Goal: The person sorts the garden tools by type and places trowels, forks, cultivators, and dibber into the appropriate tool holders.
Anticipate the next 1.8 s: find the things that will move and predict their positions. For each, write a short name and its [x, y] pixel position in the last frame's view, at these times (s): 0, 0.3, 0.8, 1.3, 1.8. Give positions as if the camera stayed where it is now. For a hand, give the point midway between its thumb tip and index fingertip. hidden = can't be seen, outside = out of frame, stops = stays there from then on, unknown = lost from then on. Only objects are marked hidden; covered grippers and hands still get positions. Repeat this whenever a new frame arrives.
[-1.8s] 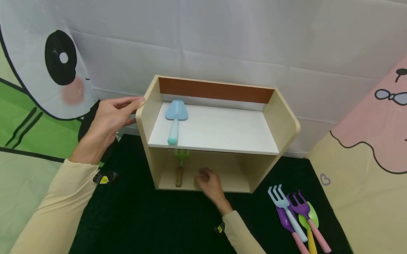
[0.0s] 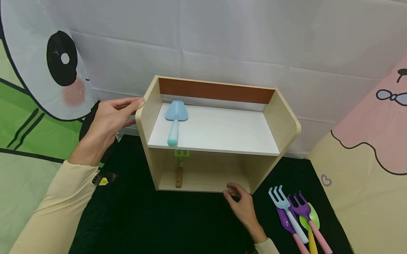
right hand: [220, 187] [226, 190] [237, 193] [248, 196] [260, 199]

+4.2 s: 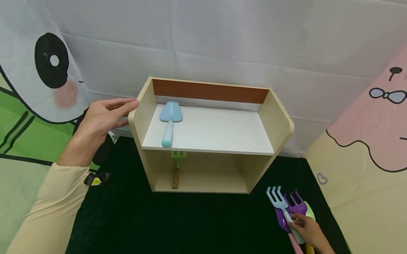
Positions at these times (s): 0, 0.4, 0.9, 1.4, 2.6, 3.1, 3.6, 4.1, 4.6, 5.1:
light blue garden fork: [285, 212] [284, 212] [285, 214] [282, 217] [267, 224] [258, 220] [250, 212] [243, 206] [239, 199] [234, 190]
right hand: [281, 219] [281, 218] [282, 219] [279, 224] [264, 232] [256, 226] [247, 218] [240, 211] [235, 204] [228, 196]

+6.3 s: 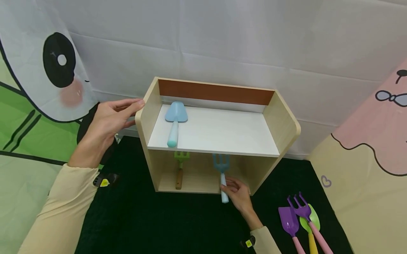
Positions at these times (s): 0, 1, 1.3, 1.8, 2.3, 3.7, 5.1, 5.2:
light blue garden fork: [223, 176] [214, 172] [210, 172] [208, 173] stops
right hand: [217, 181] [209, 176] [206, 176] [203, 176] [202, 175] [199, 175] [210, 180] [211, 180]

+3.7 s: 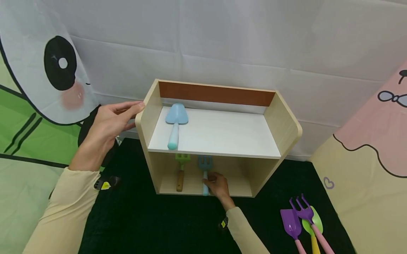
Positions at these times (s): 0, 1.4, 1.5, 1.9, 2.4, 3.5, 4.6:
right hand: [200, 177] [211, 182] [212, 182] [216, 185] [223, 188] [244, 196] [265, 206]

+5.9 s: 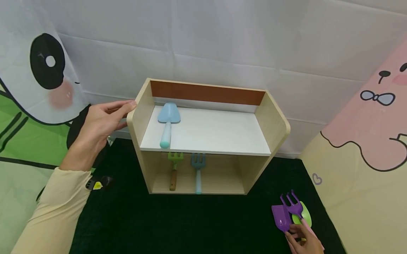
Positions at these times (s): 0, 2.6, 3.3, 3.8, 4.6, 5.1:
purple shovel with pink handle: [286, 231] [282, 229] [278, 223] [272, 218] [262, 211] [256, 206]
right hand: [280, 228] [276, 238] [274, 233] [268, 228] [256, 221] [249, 215]

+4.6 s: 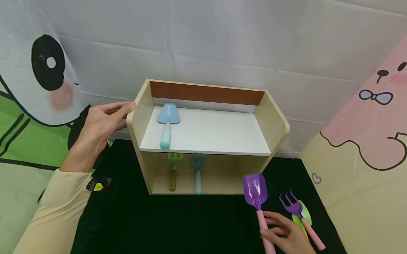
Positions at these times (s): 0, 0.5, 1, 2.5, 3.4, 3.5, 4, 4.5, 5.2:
purple shovel with pink handle: [258, 208] [251, 202] [242, 193] [227, 165] [218, 147] [217, 145] [213, 135] [209, 128] [206, 125]
right hand: [256, 220] [248, 214] [240, 205] [225, 179] [215, 159] [214, 156] [209, 145] [205, 137] [201, 132]

